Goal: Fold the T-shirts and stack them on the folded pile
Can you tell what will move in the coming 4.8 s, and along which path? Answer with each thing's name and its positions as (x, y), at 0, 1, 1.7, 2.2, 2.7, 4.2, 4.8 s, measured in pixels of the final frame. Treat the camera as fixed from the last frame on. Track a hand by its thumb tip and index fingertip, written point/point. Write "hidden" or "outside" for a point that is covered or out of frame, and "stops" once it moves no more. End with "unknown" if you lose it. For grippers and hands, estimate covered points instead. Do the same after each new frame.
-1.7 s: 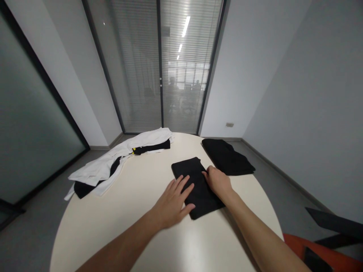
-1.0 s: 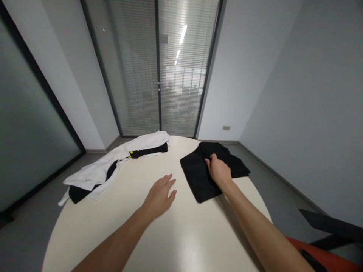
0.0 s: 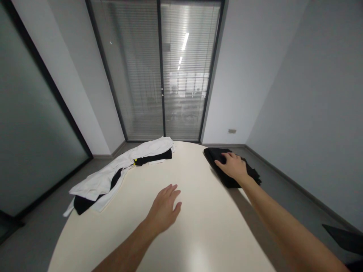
plain white T-shirt: (120, 162) (120, 162) (119, 162) (125, 162) (146, 159) (178, 186) (178, 184)
left hand: (178, 203)/(181, 192) (130, 177)/(121, 171) (124, 174)/(113, 167) (130, 179)/(129, 173) (156, 183)/(160, 177) (175, 196)/(175, 200) (160, 194)/(154, 192)
right hand: (219, 161)/(224, 155) (202, 180)/(201, 173) (203, 182)/(201, 177) (203, 182)/(202, 177) (202, 182)/(201, 177) (199, 184)/(194, 183) (217, 176)/(212, 176)

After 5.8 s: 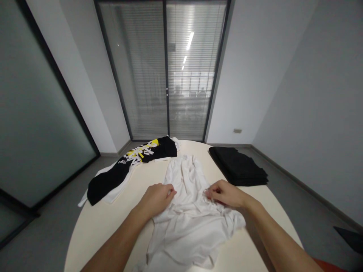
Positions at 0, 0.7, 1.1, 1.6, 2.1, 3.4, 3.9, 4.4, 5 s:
plain white T-shirt: (188, 214) (187, 218) (188, 218) (188, 219) (188, 219) (189, 220) (189, 224) stops
left hand: (173, 191)/(173, 193) (151, 179)/(149, 181) (165, 185)/(162, 177) (149, 173)/(149, 174) (160, 174)/(150, 167) (172, 183)/(174, 181) (190, 193)/(193, 183) (186, 188)/(188, 186) (184, 189)/(186, 186)
right hand: (205, 192)/(212, 200) (213, 188)/(216, 192) (207, 179)/(205, 177) (214, 181)/(215, 182) (213, 179)/(211, 175) (206, 182)/(206, 180) (199, 189)/(202, 187) (202, 188)/(202, 185) (202, 188)/(200, 186)

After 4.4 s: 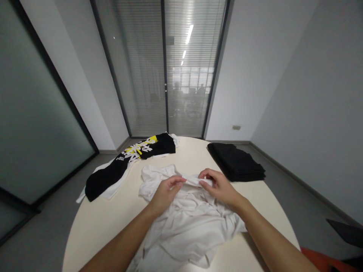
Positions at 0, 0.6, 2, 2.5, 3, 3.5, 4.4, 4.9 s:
left hand: (183, 184)/(186, 181) (182, 185)/(184, 182) (176, 178)/(174, 178) (180, 182)/(179, 181) (180, 181)/(179, 180) (156, 175)/(154, 166) (152, 173)/(150, 168) (152, 177)/(156, 175)
right hand: (200, 183)/(200, 181) (200, 184)/(197, 182) (206, 180)/(204, 178) (208, 175)/(207, 174) (208, 172)/(206, 171) (213, 163)/(214, 164) (209, 177)/(213, 162) (210, 179)/(208, 173)

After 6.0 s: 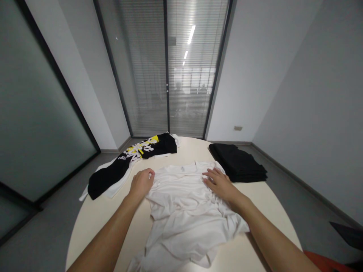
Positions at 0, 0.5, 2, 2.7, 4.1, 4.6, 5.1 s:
plain white T-shirt: (188, 213) (187, 213) (184, 192) (183, 198) stops
left hand: (151, 175)/(153, 175) (153, 175)/(155, 174) (157, 157)/(153, 147) (149, 175)/(146, 166) (151, 181)/(150, 180) (147, 177)/(146, 180) (142, 175)/(142, 174)
right hand: (205, 179)/(203, 175) (212, 165)/(210, 162) (197, 152)/(196, 147) (214, 174)/(217, 175) (215, 180)/(217, 178) (216, 177)/(217, 173) (214, 179)/(215, 174)

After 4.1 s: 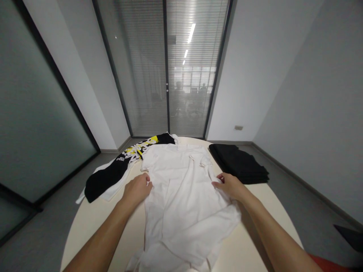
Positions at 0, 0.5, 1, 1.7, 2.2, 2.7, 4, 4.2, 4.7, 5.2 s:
plain white T-shirt: (183, 202) (182, 203) (182, 203) (183, 202) (183, 201) (183, 201) (184, 201) (184, 200) (184, 200) (182, 193)
left hand: (150, 183)/(148, 183) (145, 180)/(144, 182) (140, 177)/(141, 176) (154, 178)/(154, 174) (157, 183)/(158, 183) (157, 183)/(158, 183) (165, 188)/(168, 183) (167, 194)/(169, 181) (170, 201)/(170, 181) (165, 185)/(165, 178)
right hand: (215, 182)/(218, 181) (216, 179)/(218, 175) (215, 181)/(215, 176) (216, 183)/(218, 184) (217, 182)/(220, 185) (224, 174)/(223, 173) (208, 187)/(204, 179) (208, 201)/(204, 188) (206, 204)/(202, 182) (202, 188)/(200, 176)

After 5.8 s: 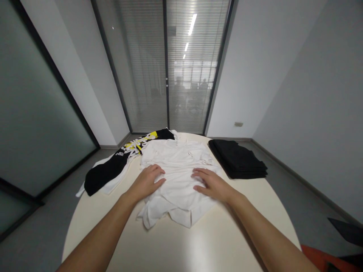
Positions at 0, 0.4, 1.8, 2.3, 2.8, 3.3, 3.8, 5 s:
left hand: (164, 179)/(164, 175) (163, 183)/(161, 187) (175, 196)/(173, 189) (175, 199)/(174, 190) (174, 196)/(173, 189) (173, 196)/(173, 189) (174, 196)/(173, 191) (191, 212)/(195, 199)
right hand: (196, 190)/(192, 179) (192, 194)/(190, 194) (195, 187)/(195, 187) (202, 172)/(202, 173) (196, 189)/(196, 182) (200, 182)/(201, 181) (211, 169)/(207, 164) (233, 196)/(229, 191)

